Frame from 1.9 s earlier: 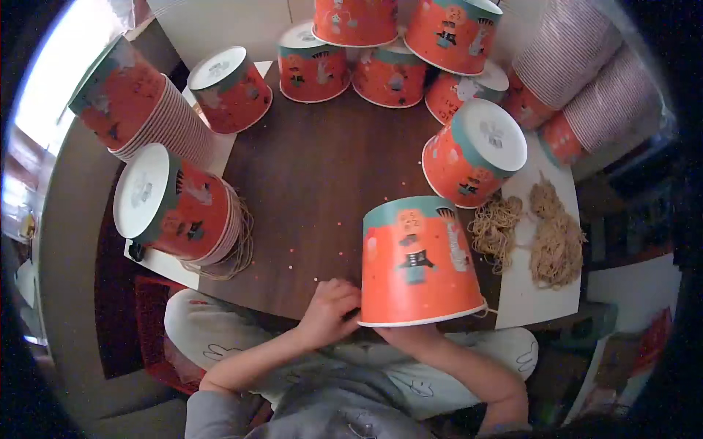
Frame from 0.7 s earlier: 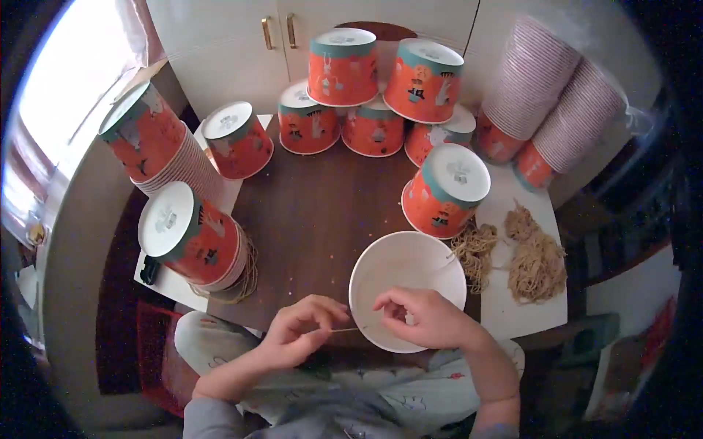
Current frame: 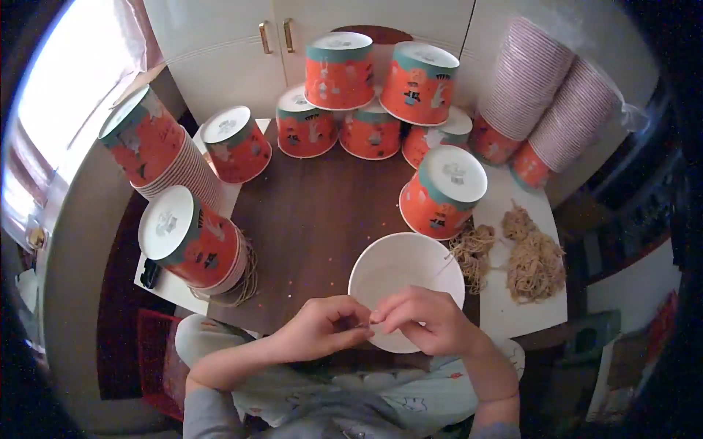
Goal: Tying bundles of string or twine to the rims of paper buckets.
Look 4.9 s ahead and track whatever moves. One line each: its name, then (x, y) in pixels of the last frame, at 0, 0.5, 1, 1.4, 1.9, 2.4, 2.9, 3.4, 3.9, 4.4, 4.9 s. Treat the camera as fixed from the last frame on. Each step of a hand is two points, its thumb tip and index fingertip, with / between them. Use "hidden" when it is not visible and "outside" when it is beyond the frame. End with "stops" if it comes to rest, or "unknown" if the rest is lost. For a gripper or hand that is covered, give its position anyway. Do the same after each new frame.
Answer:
length of brown twine: (371, 324) (366, 321) (356, 337) (360, 331) (359, 327) stops
left hand: (366, 331)/(372, 319) (359, 328)/(364, 325) (354, 320)/(353, 316) (353, 328)/(352, 321) (352, 324)/(350, 312) (352, 337)/(346, 325) (343, 329)/(348, 320) (350, 333)/(356, 320) (353, 324)/(354, 318) (356, 325)/(362, 328) (353, 319)/(363, 320)
right hand: (395, 330)/(388, 327) (376, 330)/(376, 322) (362, 354)/(363, 352) (362, 348)/(367, 337) (371, 333)/(370, 327) (372, 329)/(372, 326) (372, 329)/(373, 325) (373, 327)/(372, 324) (373, 325)/(374, 322) (381, 324)/(374, 311) (369, 328)/(372, 323)

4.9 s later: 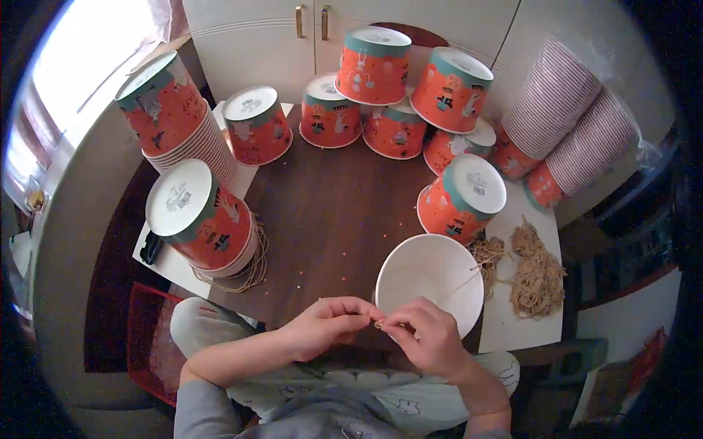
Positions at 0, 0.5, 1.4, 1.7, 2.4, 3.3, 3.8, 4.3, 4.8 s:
length of brown twine: (378, 324) (384, 321) (382, 326) (382, 329) (379, 324) (384, 323) (402, 319) (415, 322) (423, 320)
left hand: (369, 316)/(378, 319) (375, 328)/(377, 318) (369, 335)/(373, 323) (375, 337)/(382, 334) (369, 323)/(370, 316) (374, 326)/(382, 312) (371, 322)/(372, 313) stops
right hand: (385, 327)/(390, 323) (392, 327)/(399, 320) (394, 326)/(396, 321) (391, 329)/(394, 323) (390, 330)/(393, 325) (390, 331)/(395, 323) (407, 320)/(427, 286) (441, 320)/(457, 288) (450, 321)/(463, 295)

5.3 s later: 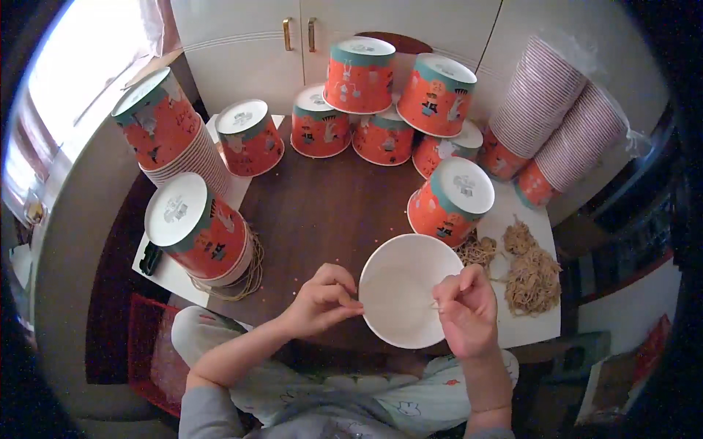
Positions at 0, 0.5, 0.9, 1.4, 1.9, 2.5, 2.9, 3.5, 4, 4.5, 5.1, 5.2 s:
orange paper bucket with teal band: (412, 291) (414, 283) (392, 292) (163, 167) (204, 200) (193, 222) stops
length of brown twine: (433, 306) (423, 333) (321, 384) (185, 298) (216, 291) hidden hidden hidden hidden hidden hidden hidden
left hand: (359, 314)/(354, 309) (352, 276)/(346, 294) (341, 296)/(342, 304) (124, 241)/(117, 251) (173, 246)/(166, 243) (157, 248)/(140, 219) (202, 258)/(186, 235) (277, 293)/(273, 276) (267, 335)/(260, 319) (298, 363)/(297, 351) (426, 237)/(437, 210) (440, 231)/(450, 204)
right hand: (445, 306)/(464, 286) (429, 332)/(443, 310) (342, 417)/(336, 407) (233, 329)/(217, 318) (249, 307)/(230, 291) (291, 378)/(278, 369) (344, 369)/(343, 359) (348, 355)/(349, 346) (335, 369)/(337, 358) (321, 397)/(323, 377) (455, 297)/(452, 287) (468, 279)/(466, 272)

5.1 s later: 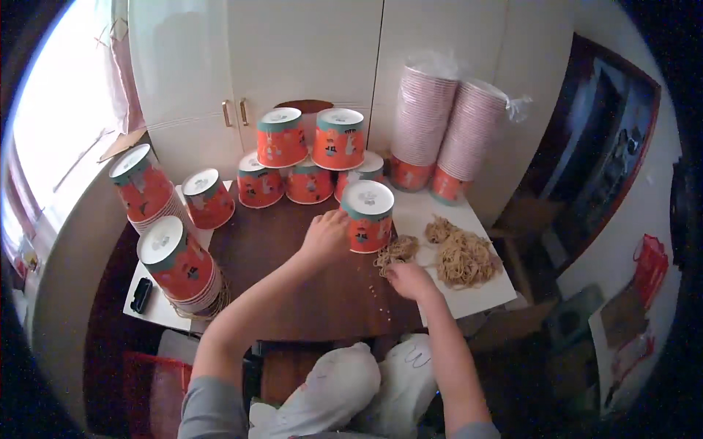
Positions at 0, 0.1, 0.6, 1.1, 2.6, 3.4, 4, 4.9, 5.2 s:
orange paper bucket with teal band: (367, 216) (369, 219) (349, 213) (306, 270) (304, 316) (299, 326) (293, 339) (289, 273) (304, 244)
length of brown twine: hidden hidden (393, 263) (437, 195) hidden hidden (305, 293) (326, 318) (331, 305)
left hand: (343, 240)/(346, 219) (357, 236)/(359, 213) (347, 217)/(340, 208) (262, 283)/(276, 279) (241, 308)/(245, 313) (277, 285)/(283, 278) (279, 317)/(288, 306) (254, 238)/(243, 239) (248, 264)/(249, 256)
right hand: (386, 283)/(383, 278) (395, 268)/(394, 265) (389, 267)/(389, 264) (436, 137)/(435, 139) (307, 260)/(306, 256) (302, 279)/(305, 271) (295, 319)/(306, 299) (324, 248)/(333, 252) (341, 239)/(349, 245)

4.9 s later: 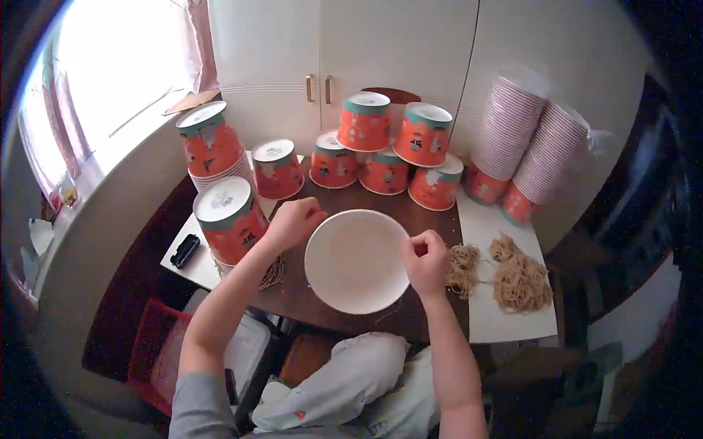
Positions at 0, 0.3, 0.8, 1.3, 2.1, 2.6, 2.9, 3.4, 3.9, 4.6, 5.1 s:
orange paper bucket with teal band: (357, 261) (381, 235) (359, 228) (331, 326) (351, 368) (354, 368) (356, 369) (349, 341) (352, 273) (376, 287) (375, 286)
length of brown twine: (387, 315) (397, 304) (377, 317) (417, 289) hidden hidden hidden (381, 277) (455, 228) (404, 258) (373, 241)
left hand: (330, 217)/(316, 216) (317, 242)/(318, 234) (314, 255)/(317, 250) (306, 281)/(312, 266) (328, 312)/(331, 300) (332, 313)/(335, 303) (334, 315)/(335, 303) (320, 284)/(326, 275) (310, 245)/(307, 245) (331, 279)/(327, 264) (342, 271)/(345, 271)
right hand: (403, 243)/(412, 249) (424, 237)/(432, 246) (385, 272)/(395, 275) (459, 230)/(446, 239) (347, 312)/(339, 304) (345, 315)/(344, 308) (346, 313)/(346, 307) (384, 252)/(385, 251) (457, 214)/(455, 206) (350, 265)/(340, 261) (389, 245)/(382, 239)

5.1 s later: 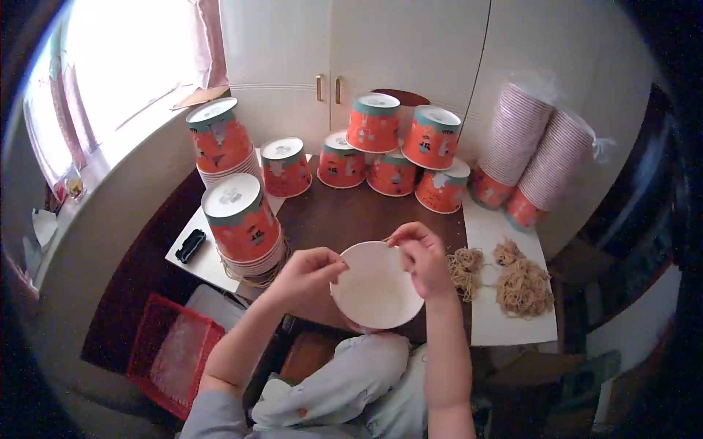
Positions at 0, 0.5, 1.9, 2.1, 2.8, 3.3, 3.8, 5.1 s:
length of brown twine: (379, 241) (388, 240) (339, 259) (339, 262) (340, 264) (338, 265) (325, 264) (348, 261)
left hand: (347, 270)/(350, 271) (313, 261)/(313, 265) (330, 260)/(333, 253) (328, 267)/(333, 260) (331, 271)/(338, 266) (331, 271)/(336, 265) (308, 258)/(311, 261) (343, 259)/(344, 263)
right hand: (395, 246)/(389, 240) (459, 229)/(457, 224) (343, 265)/(344, 263) (345, 267)/(347, 264) (346, 269)/(348, 265) (346, 269)/(348, 267) (349, 278)/(351, 269) (349, 268)/(350, 263)

